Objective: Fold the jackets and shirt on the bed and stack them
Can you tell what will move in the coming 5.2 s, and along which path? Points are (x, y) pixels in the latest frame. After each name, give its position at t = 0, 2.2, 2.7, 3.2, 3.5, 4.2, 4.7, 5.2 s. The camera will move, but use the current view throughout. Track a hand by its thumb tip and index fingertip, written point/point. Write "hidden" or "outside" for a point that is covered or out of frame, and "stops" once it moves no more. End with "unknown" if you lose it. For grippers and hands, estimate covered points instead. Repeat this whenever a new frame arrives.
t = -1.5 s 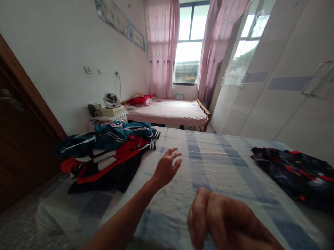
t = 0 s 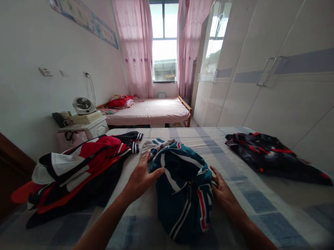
teal varsity jacket with grey sleeves: (183, 184) (176, 154) (179, 153) (189, 191) (189, 191) (189, 195) (189, 194) (192, 160)
left hand: (162, 167)/(156, 151) (126, 130)/(124, 128) (142, 153)/(144, 151) (137, 170)/(138, 166) (157, 151)/(152, 158) (141, 167)/(143, 169) (128, 183)/(121, 189) (152, 125)/(146, 122)
right hand: (205, 176)/(207, 166) (229, 140)/(234, 133) (226, 147)/(222, 144) (254, 170)/(246, 165) (225, 156)/(223, 150) (226, 164)/(225, 165) (228, 160)/(229, 161) (234, 120)/(236, 118)

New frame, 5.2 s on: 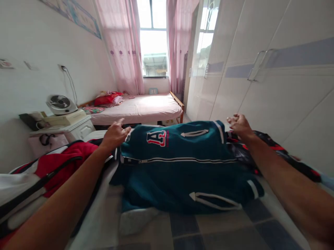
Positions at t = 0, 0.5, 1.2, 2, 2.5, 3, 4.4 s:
teal varsity jacket with grey sleeves: (183, 167) (180, 165) (177, 145) (183, 140) (187, 175) (178, 164) (174, 200)
left hand: (134, 127)/(129, 123) (129, 206)/(136, 194) (141, 160)/(141, 153) (105, 119)/(111, 114) (149, 161)/(152, 148) (133, 119)/(129, 111) (87, 215)/(89, 205)
right hand: (227, 118)/(230, 116) (183, 212)/(172, 191) (188, 125)/(184, 122) unknown

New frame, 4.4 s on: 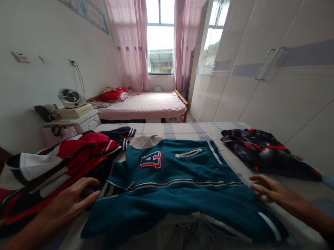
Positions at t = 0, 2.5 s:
teal varsity jacket with grey sleeves: (177, 187) (182, 168)
left hand: (102, 193)/(103, 186) (128, 189)/(131, 185)
right hand: (249, 180)/(246, 177) (244, 163)/(243, 159)

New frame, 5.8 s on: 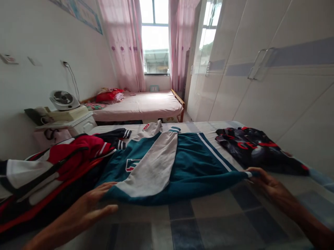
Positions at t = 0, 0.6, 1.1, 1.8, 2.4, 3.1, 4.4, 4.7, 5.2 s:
teal varsity jacket with grey sleeves: (172, 169) (168, 154) (167, 160) (166, 161) (161, 163) (159, 161) (164, 163) (163, 160) (167, 167)
left hand: (119, 205)/(127, 194) (114, 165)/(118, 163) (122, 171)/(122, 160) (131, 173)/(137, 162) (139, 184)/(143, 168) (138, 183)/(143, 169) (172, 169)/(179, 160) (177, 184)/(184, 172) (156, 146)/(158, 140)

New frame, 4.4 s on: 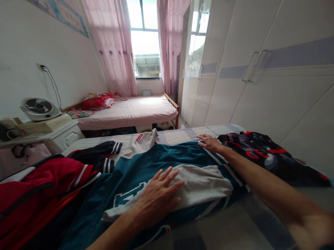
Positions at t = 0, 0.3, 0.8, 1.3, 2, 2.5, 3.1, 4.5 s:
teal varsity jacket with grey sleeves: (164, 187) (164, 183) (168, 186) (168, 185) (166, 184) (168, 192) (157, 194) (168, 191)
left hand: (176, 199)/(184, 183) (185, 221)/(192, 201) (154, 166)/(155, 157) (128, 148)/(128, 151) (130, 145)/(132, 141) (133, 174)/(134, 178) (129, 180)/(136, 176) (133, 160)/(137, 154)
right hand: (199, 143)/(196, 139) (198, 137)/(197, 138) (195, 136)/(194, 133) (193, 139)/(193, 141) (201, 141)/(198, 139) (182, 143)/(182, 147) (143, 135)/(144, 137) (223, 153)/(219, 153)

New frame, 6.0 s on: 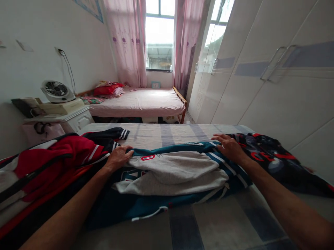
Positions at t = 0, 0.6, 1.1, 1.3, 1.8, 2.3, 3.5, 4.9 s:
teal varsity jacket with grey sleeves: (170, 177) (170, 176) (170, 176) (170, 176) (169, 175) (168, 175) (194, 164) (195, 172)
left hand: (132, 150)/(132, 148) (138, 156)/(140, 149) (93, 187)/(95, 178) (90, 207)/(90, 195) (87, 202)/(88, 203) (96, 197)/(97, 187) (244, 176)/(240, 162) (186, 144)/(182, 147)
right hand: (218, 145)/(212, 141) (207, 149)/(203, 143) (206, 154)/(203, 148) (206, 154)/(203, 148) (206, 154)/(203, 148) (192, 148)/(190, 138) (236, 144)/(220, 145) (229, 169)/(225, 165)

